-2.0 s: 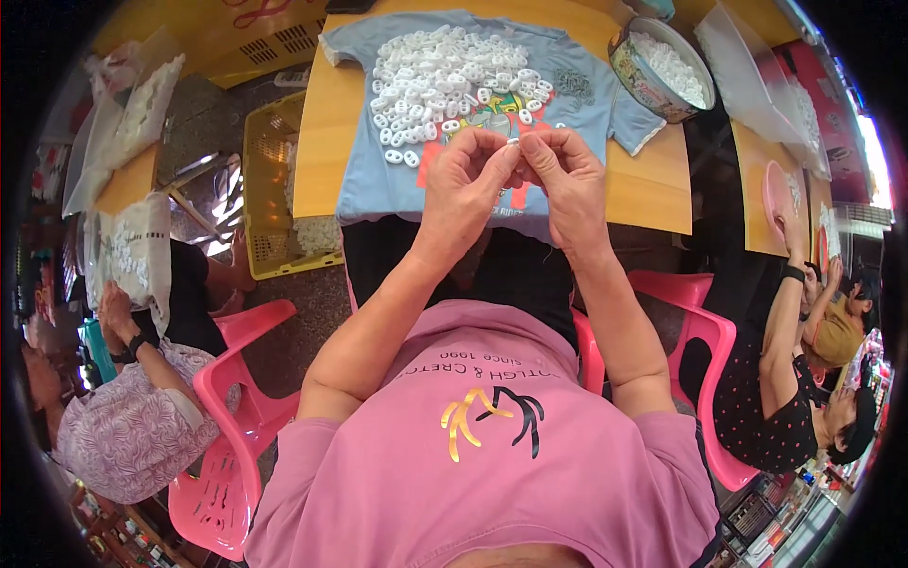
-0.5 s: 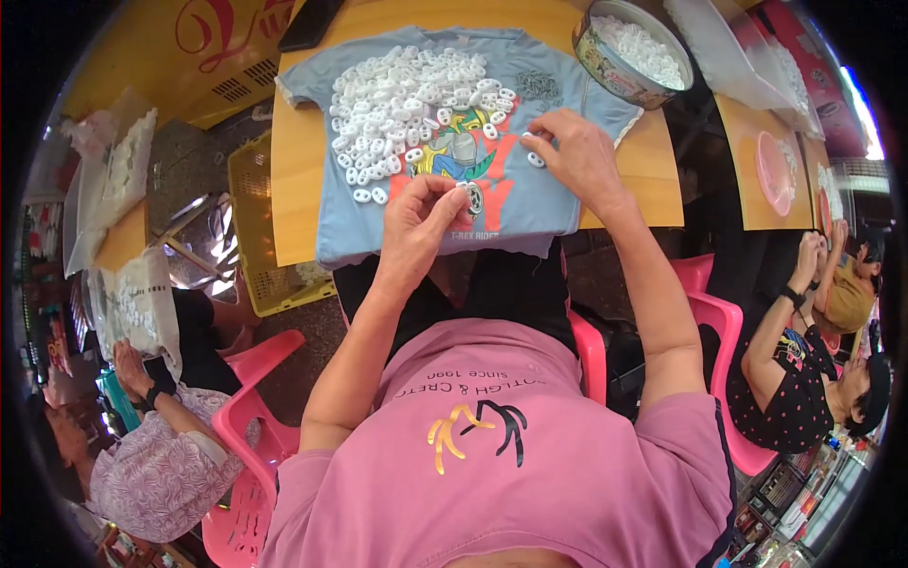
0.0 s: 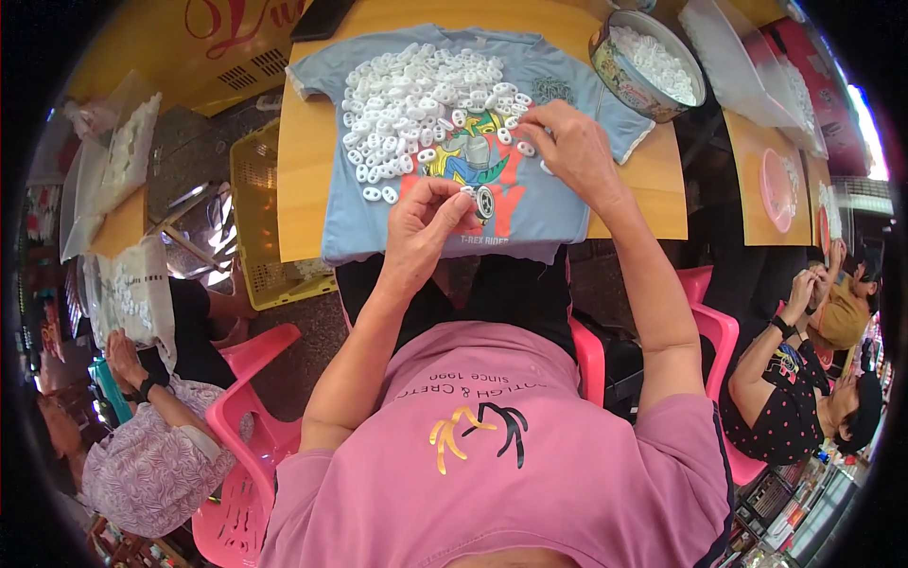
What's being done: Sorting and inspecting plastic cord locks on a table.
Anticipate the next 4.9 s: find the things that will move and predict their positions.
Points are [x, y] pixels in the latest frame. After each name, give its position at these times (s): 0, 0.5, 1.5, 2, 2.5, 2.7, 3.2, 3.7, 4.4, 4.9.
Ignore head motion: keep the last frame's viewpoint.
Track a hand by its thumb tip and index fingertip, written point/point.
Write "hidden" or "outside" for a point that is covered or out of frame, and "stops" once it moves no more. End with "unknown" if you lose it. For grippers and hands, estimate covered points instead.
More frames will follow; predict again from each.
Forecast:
small white cord lock plunger: [467, 190] [470, 191] [470, 192] [468, 189] [463, 181] [457, 176] [463, 164] [453, 167] [446, 176] [449, 179]
white oval cord lock shell: hidden hidden hidden hidden hidden [480, 120] [488, 154] [488, 159] [482, 174] [488, 178]
left hand: [462, 196]/[464, 195] [464, 198]/[466, 196] [466, 198]/[469, 195] [464, 196]/[465, 193] [457, 188]/[459, 185] [455, 182]/[457, 181] [459, 171]/[464, 171] [450, 174]/[455, 165] [442, 182]/[447, 173] [444, 186]/[450, 179]
right hand: [529, 129]/[530, 121] [504, 115]/[508, 107] [464, 109]/[460, 99] [493, 110]/[492, 101] [480, 117]/[480, 101] [488, 122]/[481, 111] [508, 155]/[492, 141] [500, 168]/[496, 147] [488, 189]/[485, 159] [495, 190]/[493, 168]

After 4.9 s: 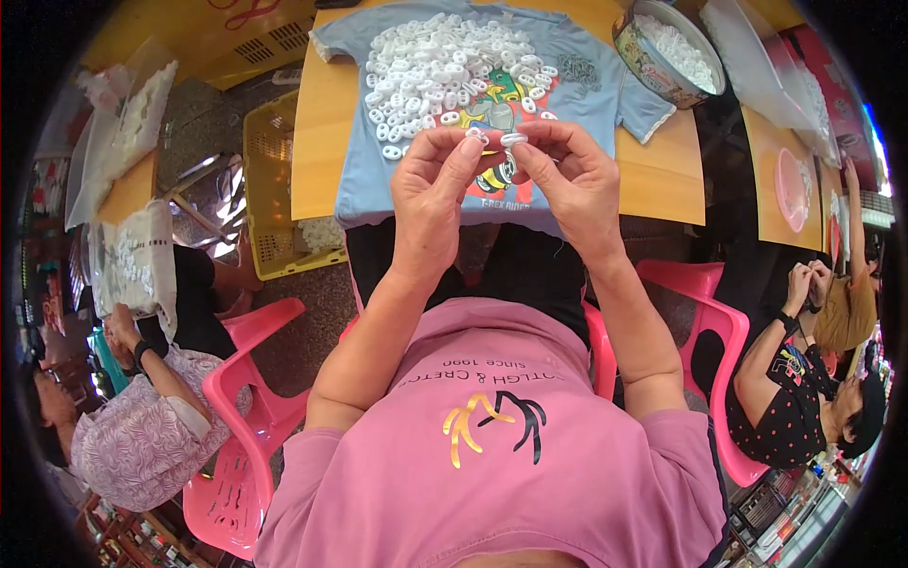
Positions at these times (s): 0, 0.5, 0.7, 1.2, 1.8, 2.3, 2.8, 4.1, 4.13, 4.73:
small white cord lock plunger: [475, 135] [493, 144] [492, 142] [497, 142] [496, 142] [483, 137] [474, 178] [471, 149] [471, 150] [477, 170]
white oval cord lock shell: [514, 139] [517, 139] [532, 131] [521, 136] [507, 137] [488, 133] [477, 169] [479, 144] [479, 145] [532, 142]
left hand: [470, 141]/[476, 136] [488, 151]/[495, 142] [489, 146]/[493, 140] [496, 146]/[499, 143] [497, 147]/[496, 149] [485, 148]/[482, 146] [458, 174]/[502, 146] [468, 156]/[466, 151] [471, 156]/[466, 152] [482, 180]/[483, 188]
right hand: [521, 151]/[520, 130] [526, 150]/[524, 122] [539, 140]/[534, 114] [537, 139]/[530, 117] [521, 145]/[515, 125] [502, 140]/[495, 126] [497, 166]/[496, 106] [495, 154]/[490, 134] [496, 154]/[489, 137] [519, 150]/[505, 142]

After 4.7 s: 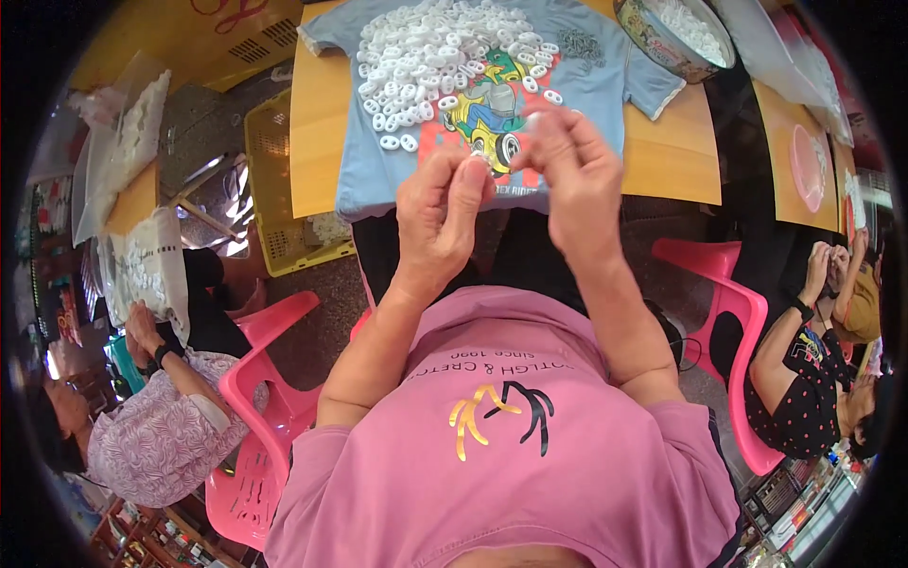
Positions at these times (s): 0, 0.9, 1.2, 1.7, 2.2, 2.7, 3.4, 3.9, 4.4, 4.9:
small white cord lock plunger: [478, 156] [495, 147] [500, 145] [500, 146] [493, 147] [491, 146] [490, 143] [489, 148] [469, 168] [465, 166]
white oval cord lock shell: [535, 124] [522, 135] [524, 136] [511, 140] [505, 138] [501, 134] [502, 135] [495, 139] [472, 160] [465, 164]
left hand: [483, 167]/[485, 175] [493, 155]/[505, 167] [498, 153]/[509, 166] [501, 157]/[503, 171] [495, 158]/[500, 169] [490, 156]/[495, 167] [493, 154]/[500, 165] [485, 157]/[491, 162] [474, 168]/[510, 144] [472, 174]/[491, 163]
right hand: [521, 133]/[506, 125] [541, 142]/[523, 116] [543, 143]/[525, 118] [532, 145]/[513, 122] [516, 152]/[510, 124] [517, 149]/[505, 122] [518, 148]/[506, 121] [514, 146]/[497, 125] [499, 158]/[503, 99] [488, 167]/[496, 104]

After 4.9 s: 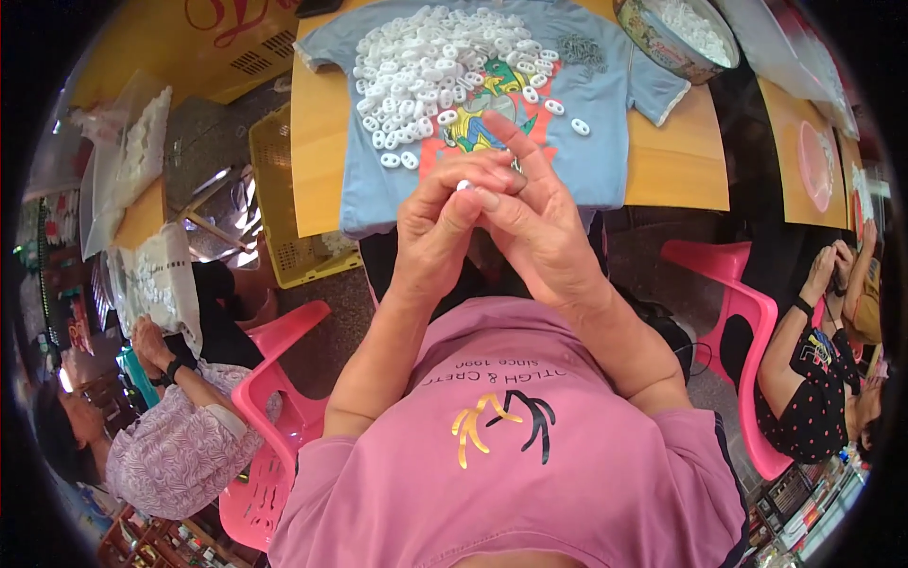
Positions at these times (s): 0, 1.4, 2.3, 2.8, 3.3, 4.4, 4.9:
left hand: [470, 196]/[490, 183] [312, 213]/[294, 192] [470, 158]/[474, 139] [467, 156]/[471, 139] [465, 154]/[470, 140] [469, 160]/[474, 146] [468, 161]/[475, 146]
right hand: [486, 190]/[494, 120] [484, 87]/[478, 77] [467, 98]/[467, 86] [464, 100]/[467, 85] [470, 108]/[477, 97] [440, 108]/[439, 99] [457, 104]/[454, 98]

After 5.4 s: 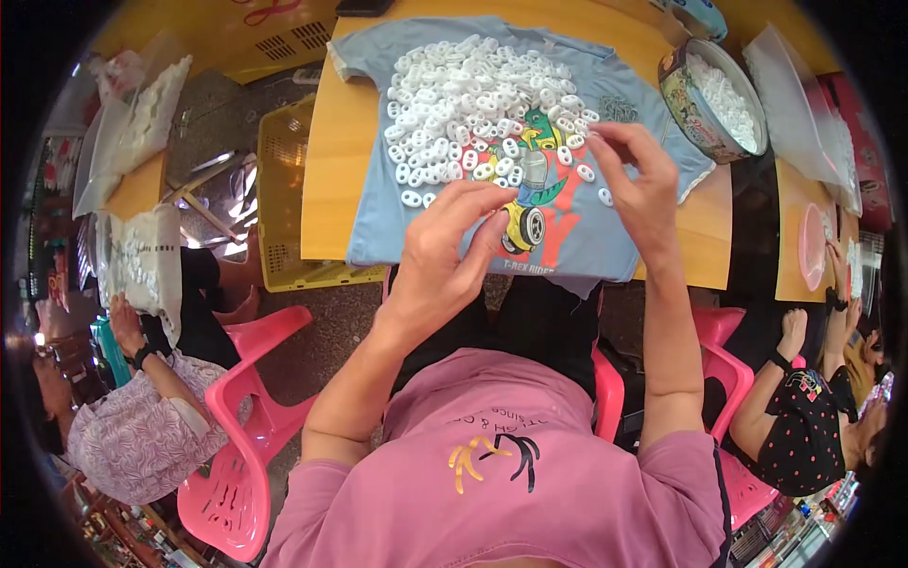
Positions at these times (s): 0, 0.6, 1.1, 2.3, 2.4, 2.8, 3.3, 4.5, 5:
pile of white cord lock shells: [467, 99] [481, 91] [478, 89] [497, 139] [497, 139] [497, 139] [485, 97] [470, 98] [470, 98]
small white cord lock plunger: hidden hidden hidden hidden hidden hidden hidden [577, 199] [560, 247]
left hand: [498, 213]/[507, 192] [484, 141]/[476, 118] [492, 129]/[482, 123] [531, 232]/[570, 162] [524, 207]/[563, 133] [512, 98]/[538, 47] [466, 152]/[488, 124] [537, 217]/[570, 204] [550, 254]/[556, 234]
right hand: [593, 143]/[594, 131] [607, 171]/[610, 160] [599, 172]/[602, 160] [592, 164]/[598, 152] [595, 166]/[601, 155] [586, 170]/[592, 161] [590, 172]/[596, 162] [589, 206]/[594, 174] [570, 253]/[579, 215]

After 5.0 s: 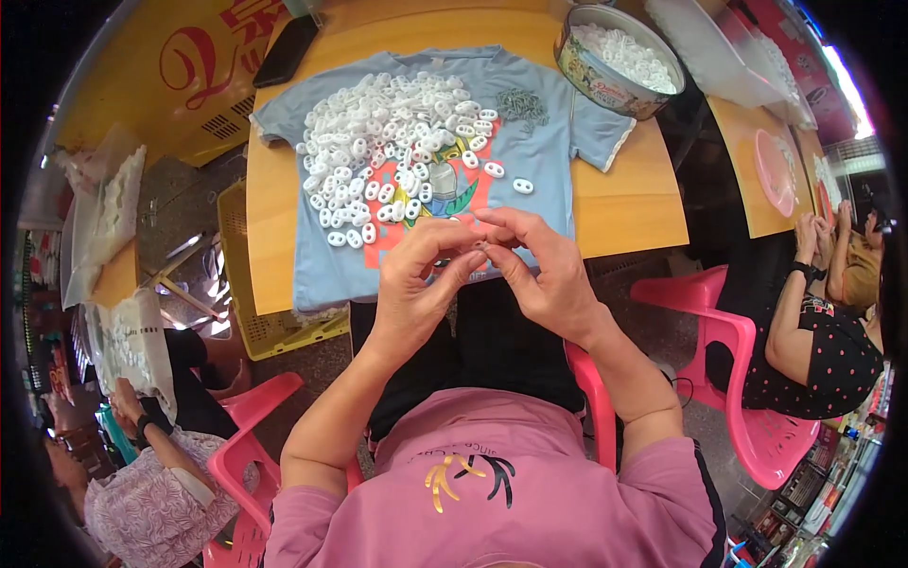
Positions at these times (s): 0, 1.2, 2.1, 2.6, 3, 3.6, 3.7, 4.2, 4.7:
small white cord lock plunger: [481, 248] [478, 228] [461, 209] [461, 214] [463, 218] [464, 222] [463, 226] [457, 247] [443, 258]
small metal spring: hidden hidden [474, 208] [473, 212] [471, 217] [473, 223] [470, 226] [460, 247] hidden
left hand: [476, 258]/[476, 237] [478, 236]/[480, 221] [460, 217]/[464, 211] [460, 221]/[464, 214] [462, 224]/[465, 222] [461, 227]/[463, 226] [460, 233]/[462, 232] [452, 253]/[452, 257] [440, 263]/[439, 267]
right hand: [492, 250]/[489, 211] [523, 139]/[518, 130] [481, 200]/[473, 198] [481, 196]/[476, 198] [477, 210]/[475, 207] [485, 223]/[486, 213] [485, 227]/[490, 217] [471, 248]/[478, 243] [452, 254]/[462, 253]

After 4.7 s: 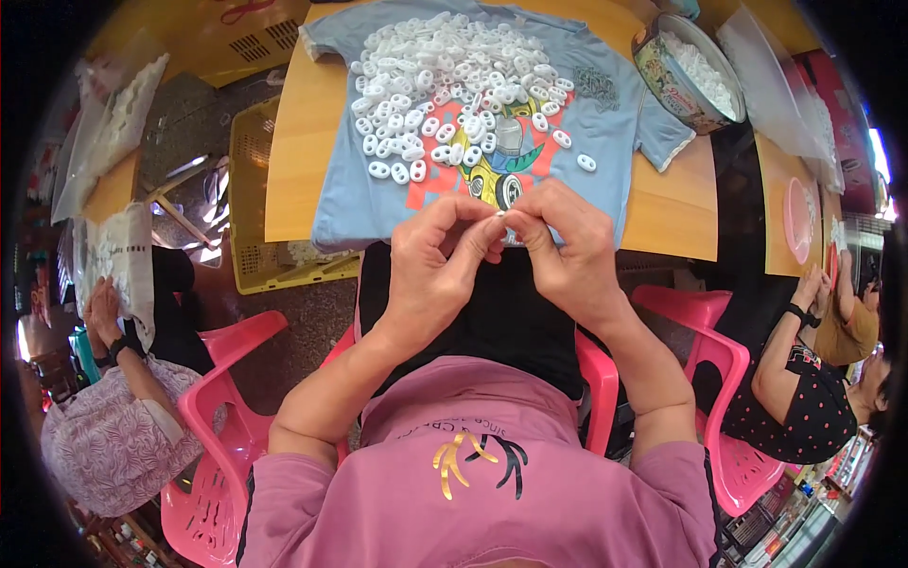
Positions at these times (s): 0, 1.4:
small white cord lock plunger: [501, 214] [489, 163]
left hand: [497, 218]/[493, 222] [487, 167]/[488, 168]
right hand: [513, 212]/[522, 213] [534, 147]/[513, 135]

